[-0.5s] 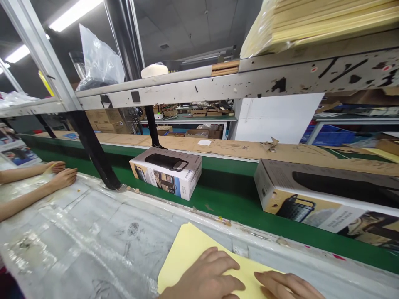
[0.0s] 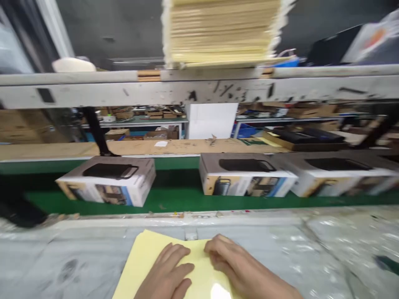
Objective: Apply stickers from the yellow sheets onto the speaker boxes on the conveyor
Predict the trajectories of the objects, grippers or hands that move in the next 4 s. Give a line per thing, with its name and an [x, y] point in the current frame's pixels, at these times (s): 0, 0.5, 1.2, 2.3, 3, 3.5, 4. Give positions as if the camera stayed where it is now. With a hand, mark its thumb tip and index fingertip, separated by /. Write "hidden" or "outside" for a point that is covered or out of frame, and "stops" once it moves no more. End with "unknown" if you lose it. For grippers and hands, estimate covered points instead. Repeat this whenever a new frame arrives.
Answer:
white and grey speaker box: [244, 174] [244, 174] [240, 169] [238, 170] [240, 172] [233, 173] [209, 172]
small clear round sticker: hidden [249, 223] [233, 189] [195, 157] hidden hidden hidden
right hand: [222, 261]/[210, 262] [253, 222]/[259, 210] [237, 182]/[245, 174] [196, 158]/[191, 149] [189, 163]/[178, 155] [218, 159]/[218, 139] [257, 168]/[277, 159]

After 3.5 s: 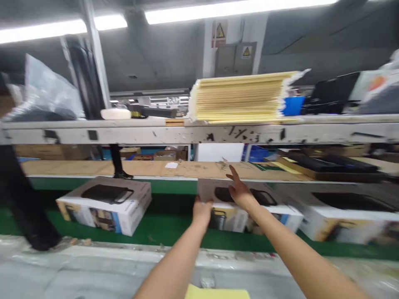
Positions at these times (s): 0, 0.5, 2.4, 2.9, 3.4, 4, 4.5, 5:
white and grey speaker box: [249, 206] [225, 203] [196, 200] [192, 204] [187, 209] stops
stack of yellow sticker sheets: [215, 294] [215, 294] [215, 294] [215, 294] [215, 294] [215, 294] [215, 294] outside
left hand: [212, 200]/[206, 193] [194, 195]/[189, 185] [228, 193]/[240, 197] unknown
right hand: [231, 188]/[230, 167] [275, 202]/[297, 193] [256, 251]/[234, 224] [255, 255]/[247, 242] [249, 242]/[248, 238] [243, 253]/[236, 252] [235, 257]/[229, 254] [225, 293]/[213, 264]

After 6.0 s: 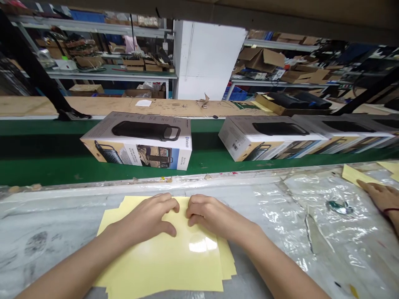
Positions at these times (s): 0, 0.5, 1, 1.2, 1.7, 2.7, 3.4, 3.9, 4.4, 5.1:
white and grey speaker box: [271, 137] [271, 137] [271, 137] [271, 137] [271, 137] [271, 137] [271, 137] [251, 135] stops
small clear round sticker: hidden hidden hidden hidden hidden [221, 223] [254, 144] [297, 122] [213, 119] [211, 119]
left hand: [172, 227]/[175, 216] [165, 225]/[174, 215] [171, 226]/[176, 216] [171, 227]/[177, 219] [173, 229]/[181, 217] [173, 229]/[182, 220] [204, 181]/[197, 173] [240, 132]/[223, 125] [230, 131]/[213, 126] [230, 134]/[211, 126]
right hand: [192, 219]/[189, 225] [188, 222]/[188, 220] [199, 221]/[197, 230] [212, 215]/[209, 208] [205, 245]/[181, 224] [226, 232]/[239, 206] [240, 167]/[255, 150] [270, 137]/[295, 123] [214, 124]/[213, 104] [211, 123]/[208, 102]

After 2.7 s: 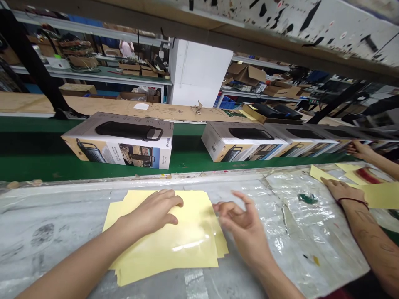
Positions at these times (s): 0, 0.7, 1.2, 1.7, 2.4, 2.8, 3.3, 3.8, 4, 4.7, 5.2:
white and grey speaker box: [243, 141] [243, 141] [248, 134] [245, 136] [242, 135] [241, 135] [240, 135] [238, 136] [237, 137] [227, 138] [194, 134]
small clear round sticker: [215, 208] [241, 144] [272, 128] [207, 123] [205, 123] [202, 123] [203, 123] hidden hidden hidden hidden
left hand: [173, 217]/[181, 210] [201, 173]/[194, 169] [229, 135]/[215, 129] [221, 134]/[206, 129] [222, 136]/[205, 130] [220, 136]/[205, 130] [217, 136]/[203, 130] [210, 136]/[200, 135] [209, 138]/[200, 135] [203, 136]/[206, 135] [217, 143]/[221, 136]
right hand: [219, 214]/[229, 193] [230, 162]/[241, 149] [253, 139]/[270, 128] [207, 128]/[207, 110] [205, 126]/[203, 108] [204, 129]/[200, 110] [204, 125]/[204, 107] [195, 134]/[188, 113] [191, 130]/[194, 110] [257, 135]/[274, 128] [247, 130]/[250, 124]

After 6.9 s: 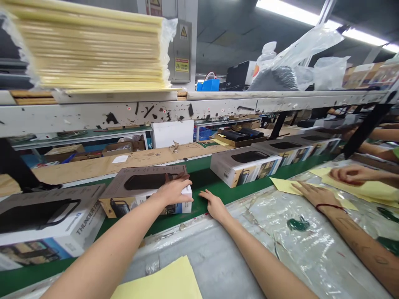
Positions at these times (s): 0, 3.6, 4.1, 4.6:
white and grey speaker box: [147, 191] [110, 205] [55, 221] [55, 221]
stack of yellow sticker sheets: [161, 283] [161, 283] [161, 283] outside
right hand: [208, 204]/[194, 196] [150, 207]/[155, 189] [127, 219]/[122, 211] [158, 262]/[153, 261]

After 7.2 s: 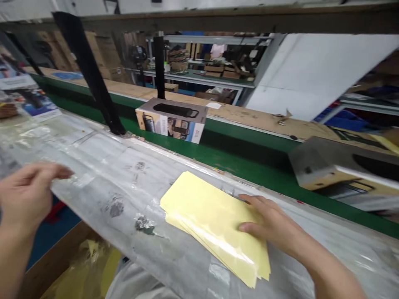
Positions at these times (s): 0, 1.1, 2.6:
stack of yellow sticker sheets: [215, 224] [213, 214] [214, 219]
left hand: [62, 162]/[72, 171] [199, 188]/[206, 184] [180, 199]/[198, 186]
right hand: [239, 219]/[236, 198] [243, 248]/[206, 212] [193, 196]/[187, 197]

